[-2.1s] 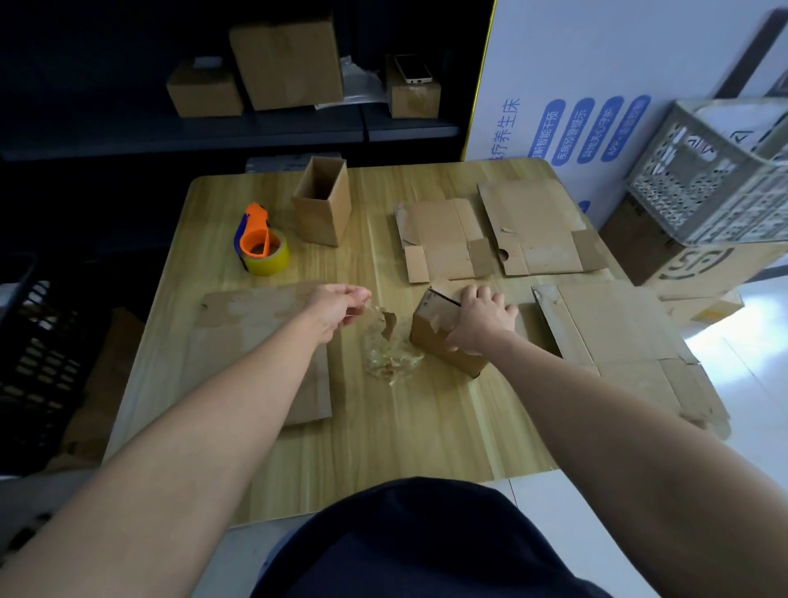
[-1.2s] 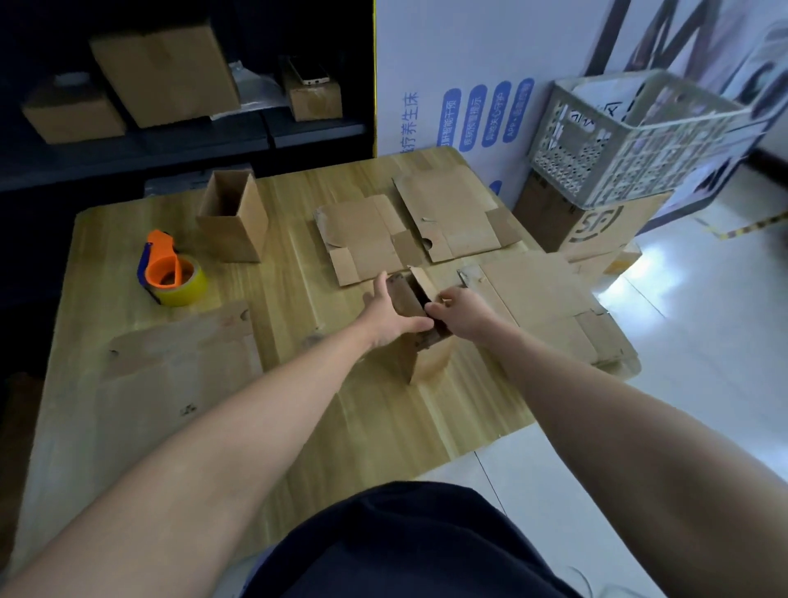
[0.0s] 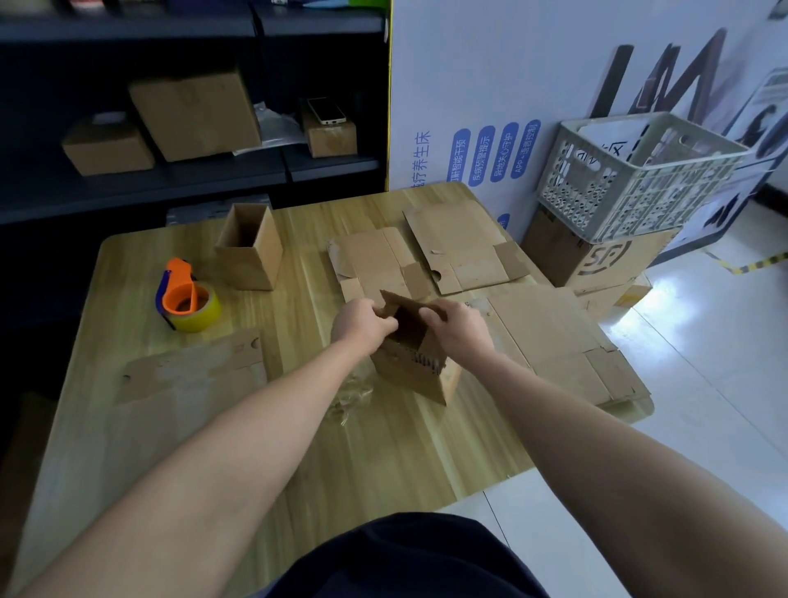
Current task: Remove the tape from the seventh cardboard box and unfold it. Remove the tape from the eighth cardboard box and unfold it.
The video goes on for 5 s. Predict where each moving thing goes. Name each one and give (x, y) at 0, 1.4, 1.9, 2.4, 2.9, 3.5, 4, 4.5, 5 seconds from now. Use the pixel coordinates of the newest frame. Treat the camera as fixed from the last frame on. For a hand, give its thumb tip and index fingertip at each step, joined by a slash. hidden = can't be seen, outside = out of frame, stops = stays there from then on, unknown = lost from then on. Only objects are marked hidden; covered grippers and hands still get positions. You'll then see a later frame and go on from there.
small brown cardboard box: (414, 351) (392, 293) (444, 388) (439, 406) (442, 396) (450, 416) stops
small open-ended cardboard box: (250, 248) (250, 248) (250, 248) (250, 248) (250, 248) (250, 248) (250, 248) (249, 244) (289, 252)
left hand: (393, 320)/(386, 324) (386, 304)/(368, 305) (418, 400)/(394, 385) (418, 433)/(410, 378) (422, 423)/(409, 369) (394, 362)/(383, 342) (253, 285)/(255, 265) (203, 273)/(208, 255) (278, 282)/(230, 225)
right hand: (420, 308)/(425, 311) (412, 316)/(411, 312) (452, 391)/(471, 360) (468, 417)/(452, 370) (471, 409)/(451, 362) (453, 357)/(441, 344) (284, 266)/(278, 245) (253, 258)/(247, 249) (303, 208)/(300, 222)

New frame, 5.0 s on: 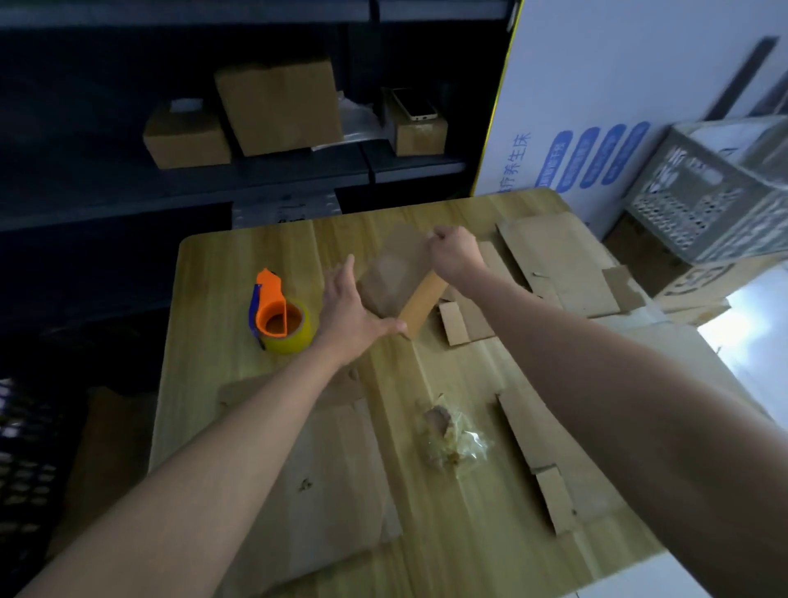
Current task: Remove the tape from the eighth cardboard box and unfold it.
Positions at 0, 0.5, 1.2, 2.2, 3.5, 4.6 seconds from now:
small open-ended cardboard box: (401, 280) (559, 328) (628, 435) (605, 457) stops
left hand: (407, 323)/(351, 252) (521, 305)/(522, 318) (638, 437)/(619, 412) (599, 451)/(592, 440) (650, 462)/(613, 438) (629, 444)/(626, 438)
right hand: (432, 235)/(424, 250) (645, 276)/(630, 288) (686, 397)/(661, 402) (626, 489)/(630, 407) stops

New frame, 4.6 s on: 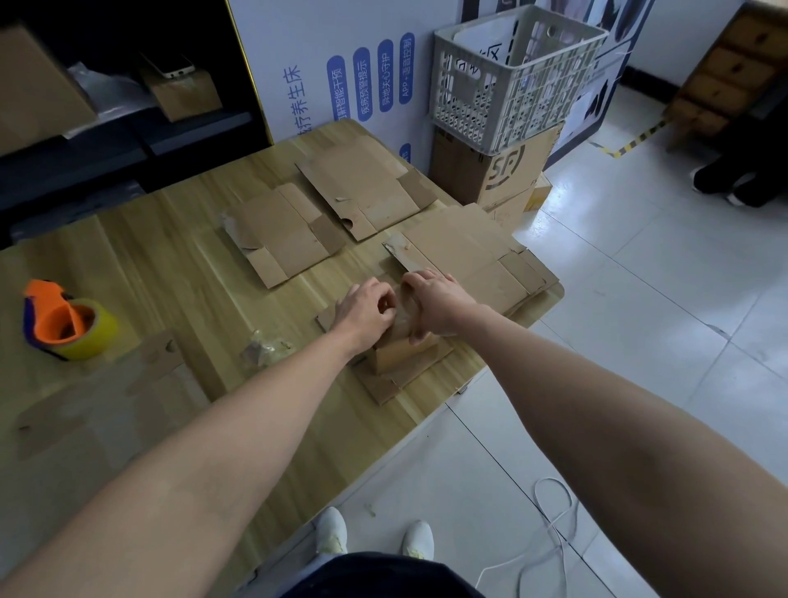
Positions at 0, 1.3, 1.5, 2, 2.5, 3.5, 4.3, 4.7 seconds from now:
small open-ended cardboard box: (400, 328) (372, 276) (372, 288) (382, 331) (384, 330) (384, 330) (375, 333) (377, 325)
left hand: (394, 305)/(395, 302) (328, 261)/(338, 287) (331, 277)/(350, 305) (368, 315)/(362, 299) (370, 313)/(372, 312) (359, 305)/(363, 311) (346, 314)/(323, 344) (321, 295)/(337, 324)
right hand: (407, 341)/(402, 276) (410, 241)/(428, 224) (404, 247)/(413, 264) (389, 321)/(405, 272) (390, 339)/(391, 275) (387, 335)/(391, 278) (391, 337)/(393, 279) (398, 338)/(403, 272)

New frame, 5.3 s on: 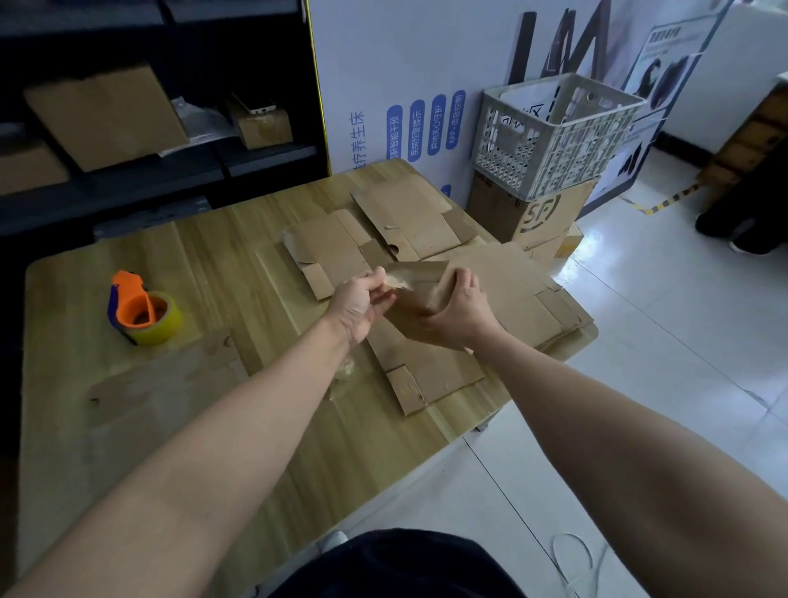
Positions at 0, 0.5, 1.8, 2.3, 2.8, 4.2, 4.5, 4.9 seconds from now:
small open-ended cardboard box: (421, 300) (402, 297) (405, 305) (413, 301) (414, 299) (341, 321) (349, 302) (387, 309)
strip of clear packing tape: (396, 284) hidden (380, 301) (328, 310) (335, 359) hidden hidden hidden
left hand: (383, 274)/(386, 279) (377, 262)/(344, 262) (365, 288)/(368, 290) (285, 304)/(290, 306) (327, 362)/(329, 371) (265, 347)/(265, 343) (289, 312)/(294, 312) (375, 307)/(354, 283)
right hand: (402, 316)/(447, 267) (400, 328)/(434, 269) (401, 338)/(416, 266) (425, 329)/(431, 268) (419, 325)/(430, 271) (357, 345)/(344, 290) (359, 326)/(360, 266) (372, 321)/(395, 269)

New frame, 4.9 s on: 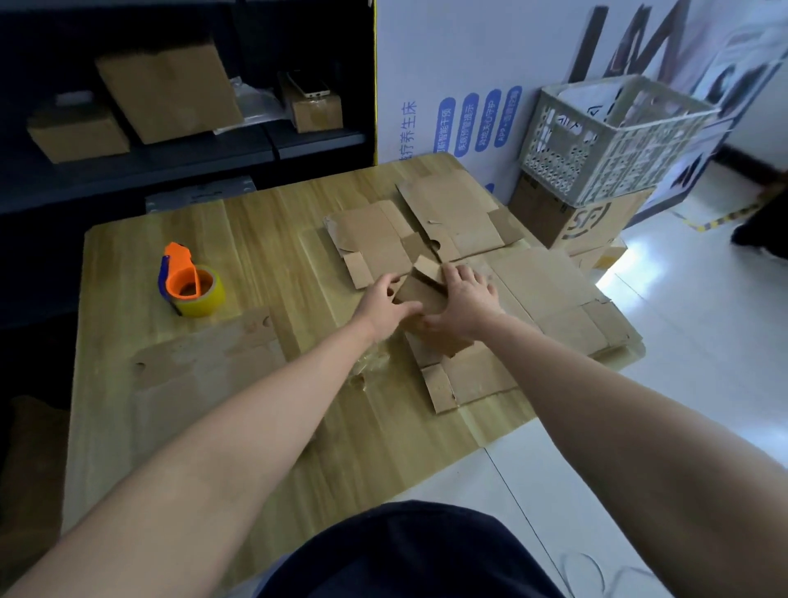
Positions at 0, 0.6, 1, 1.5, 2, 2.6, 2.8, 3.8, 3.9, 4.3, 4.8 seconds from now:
small open-ended cardboard box: (431, 306) (445, 317) (438, 304) (443, 333) (442, 329) (434, 299) (432, 289) (424, 291) (433, 308) (454, 358) (464, 389)
left hand: (421, 302)/(399, 276) (440, 305)/(407, 273) (429, 294)/(416, 293) (463, 330)/(453, 313) (434, 317)/(435, 308) (399, 290)/(380, 256) (397, 279)/(385, 274) (374, 290)/(383, 274) (378, 286)/(390, 283) (418, 359)/(402, 355) (423, 376)/(400, 374)
right hand: (416, 316)/(442, 265) (463, 286)/(462, 305) (455, 271)/(453, 286) (463, 274)/(468, 299) (451, 262)/(457, 275) (438, 246)/(453, 267) (436, 245)/(448, 264) (455, 277)/(482, 267) (456, 293)/(485, 283) (477, 340)/(485, 336) (494, 373)/(503, 377)

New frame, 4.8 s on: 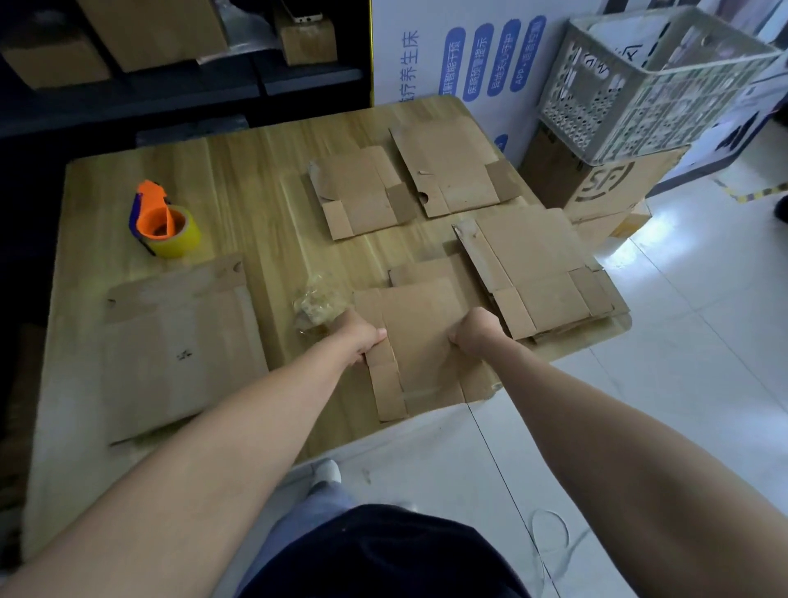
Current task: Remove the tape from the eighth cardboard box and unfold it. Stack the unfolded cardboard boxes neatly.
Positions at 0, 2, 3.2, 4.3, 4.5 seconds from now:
small open-ended cardboard box: (421, 348) (422, 337) (441, 355) stops
flattened cardboard box with thumb notch: (453, 165) (453, 165) (453, 165) (461, 157) (470, 141)
left hand: (386, 332)/(365, 328) (405, 327)/(372, 331) (440, 179)/(425, 171) (437, 183)/(423, 180) (442, 178)/(428, 176)
right hand: (459, 335)/(465, 338) (464, 317)/(460, 310) (498, 171)/(507, 163) (489, 158)/(492, 163) (503, 143)/(499, 146)

